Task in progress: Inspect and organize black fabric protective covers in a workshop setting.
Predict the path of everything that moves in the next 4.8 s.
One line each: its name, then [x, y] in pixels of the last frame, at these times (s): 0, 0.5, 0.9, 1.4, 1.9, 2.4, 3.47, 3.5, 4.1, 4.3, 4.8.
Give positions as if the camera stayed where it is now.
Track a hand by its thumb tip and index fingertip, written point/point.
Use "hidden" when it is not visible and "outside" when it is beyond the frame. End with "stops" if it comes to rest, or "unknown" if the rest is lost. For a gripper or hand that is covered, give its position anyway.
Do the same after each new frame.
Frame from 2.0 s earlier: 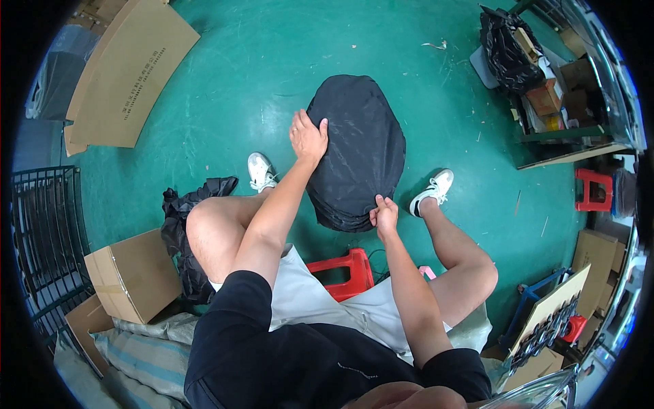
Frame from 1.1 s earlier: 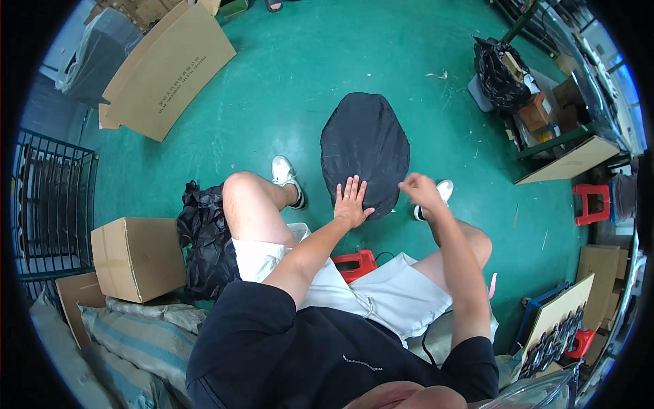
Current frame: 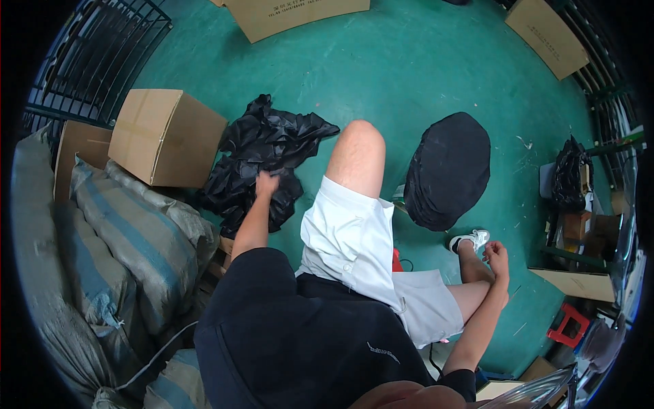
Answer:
black fabric cover: hidden [278, 188] [278, 191] [253, 164] [425, 68] [517, 182] [512, 179] [513, 180] [530, 185] [527, 180] [511, 179]
left hand: [277, 177]/[266, 173] [282, 201]/[258, 189] [282, 205]/[279, 203] [257, 172]/[258, 174] [411, 67]/[427, 62] [499, 207]/[494, 199] [481, 154]/[475, 160] [480, 156]/[475, 163] [498, 161]/[502, 150] [495, 151]/[496, 138] [496, 126]/[492, 121]
right hand: [487, 247]/[486, 246] [498, 259]/[498, 259] [500, 271]/[500, 272] [489, 264]/[493, 261] [490, 237]/[489, 235] [525, 178]/[517, 173] [543, 203]/[541, 196] [543, 204]/[542, 196] [558, 210]/[556, 196] [555, 207]/[553, 194] [521, 219]/[527, 197]

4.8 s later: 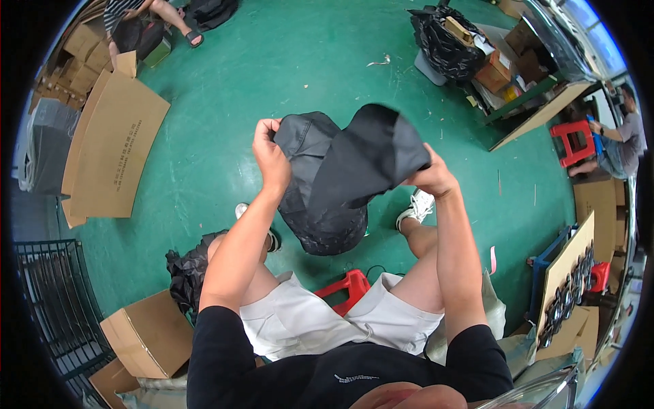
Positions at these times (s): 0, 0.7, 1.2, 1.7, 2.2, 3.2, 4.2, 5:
black fabric cover: [353, 158] [329, 168] [323, 158] [305, 218] [319, 213] [320, 181] [337, 186] [337, 173]
left hand: [289, 129]/[279, 132] [258, 121]/[265, 118] [286, 130]/[296, 130] [334, 199]/[314, 178] [316, 169]/[316, 152] [293, 135]/[311, 148] [318, 168]/[333, 152] [295, 144]/[306, 140]
right hand: [404, 180]/[393, 148] [374, 154]/[369, 141] [381, 146]/[384, 155] [331, 205]/[331, 179] [333, 186]/[327, 185] [367, 158]/[352, 154] [395, 147]/[372, 141] [398, 138]/[374, 134]

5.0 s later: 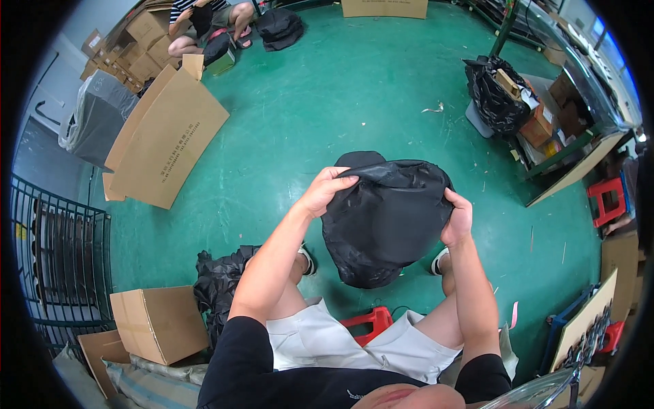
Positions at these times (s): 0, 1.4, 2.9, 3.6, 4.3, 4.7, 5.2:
black fabric cover: [388, 213] [398, 203] [398, 180] [396, 186] [397, 186] [395, 195] [397, 183]
left hand: [356, 180]/[365, 178] [326, 177]/[359, 169] [321, 166]/[350, 156] [292, 155]/[353, 155] [308, 154]/[361, 158] [336, 168]/[359, 165] [344, 173]/[362, 158]
right hand: [446, 188]/[426, 182] [487, 199]/[445, 185] [500, 196]/[452, 174] [501, 185]/[459, 170] [493, 179]/[451, 164] [471, 182]/[440, 171] [463, 187]/[443, 172]

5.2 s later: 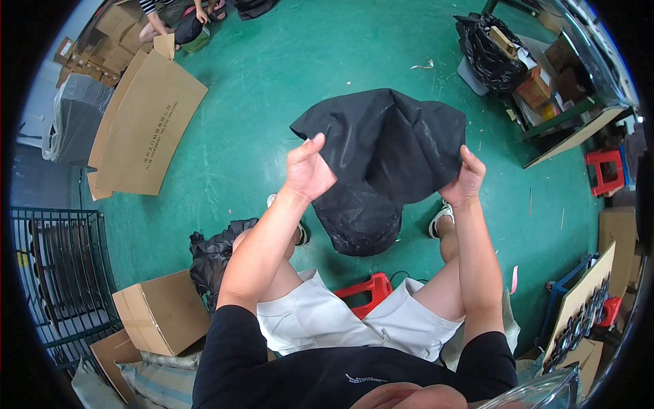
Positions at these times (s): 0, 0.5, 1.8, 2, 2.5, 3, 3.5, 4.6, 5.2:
black fabric cover: [386, 143] [392, 155] [391, 154] [392, 154] [386, 144] [355, 88] [353, 163] [357, 169] [356, 170]
left hand: [325, 135]/[345, 117] [326, 135]/[344, 129] [332, 127]/[344, 124] [327, 123]/[343, 128] [325, 118]/[336, 118] [301, 80]/[302, 72] [333, 192]/[331, 193] [339, 206]/[335, 219] [335, 206]/[327, 212]
right hand: [462, 146]/[439, 129] [470, 142]/[440, 129] [450, 131]/[436, 135] [457, 129]/[440, 135] [448, 123]/[441, 130] [413, 80]/[409, 72] [390, 187]/[392, 188] [396, 199]/[396, 207] [392, 202]/[393, 208]

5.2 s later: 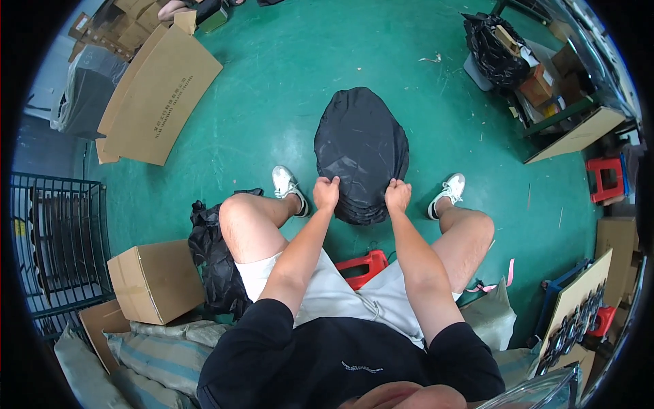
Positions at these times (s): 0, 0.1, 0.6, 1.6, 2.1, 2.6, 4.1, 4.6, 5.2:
left hand: [338, 178]/[330, 183] [337, 171]/[321, 168] [365, 137]/[345, 118] [358, 140]/[336, 121] [354, 167]/[333, 146] [358, 197]/[336, 176] [240, 260]/[239, 262] [270, 266]/[261, 270] [247, 272]/[243, 272]
right hand: [393, 179]/[394, 185] [392, 180]/[393, 187] [393, 186]/[395, 195] [366, 132]/[374, 114] [386, 164]/[414, 163] [387, 195]/[407, 196] [478, 181]/[478, 183] [475, 181]/[475, 183] [485, 181]/[486, 184]

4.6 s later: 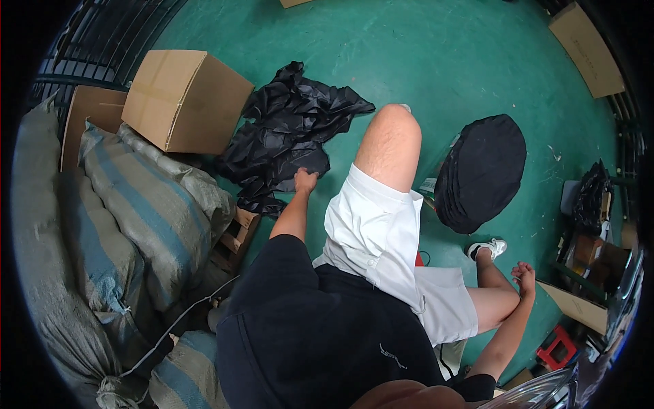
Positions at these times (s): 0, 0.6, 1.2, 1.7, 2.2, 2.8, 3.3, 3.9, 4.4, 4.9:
black fabric cover: hidden [281, 145] [282, 132] [481, 90] [532, 185] [538, 192] [531, 185] [541, 200] [538, 201] [537, 203]
left hand: [317, 174]/[304, 169] [291, 161]/[285, 158] [266, 106]/[261, 105] [473, 41]/[475, 40] [562, 140]/[556, 154] [548, 168]/[547, 163] [549, 156]/[542, 164] [539, 198]/[553, 175] [545, 178]/[553, 171] [539, 184]/[551, 170]
right hand: [520, 262]/[518, 264] [524, 269]/[522, 271] [516, 248]/[514, 248] [513, 231]/[512, 226] [521, 196]/[527, 173] [561, 195]/[555, 190] [538, 188]/[539, 181] [564, 203]/[559, 190] stops

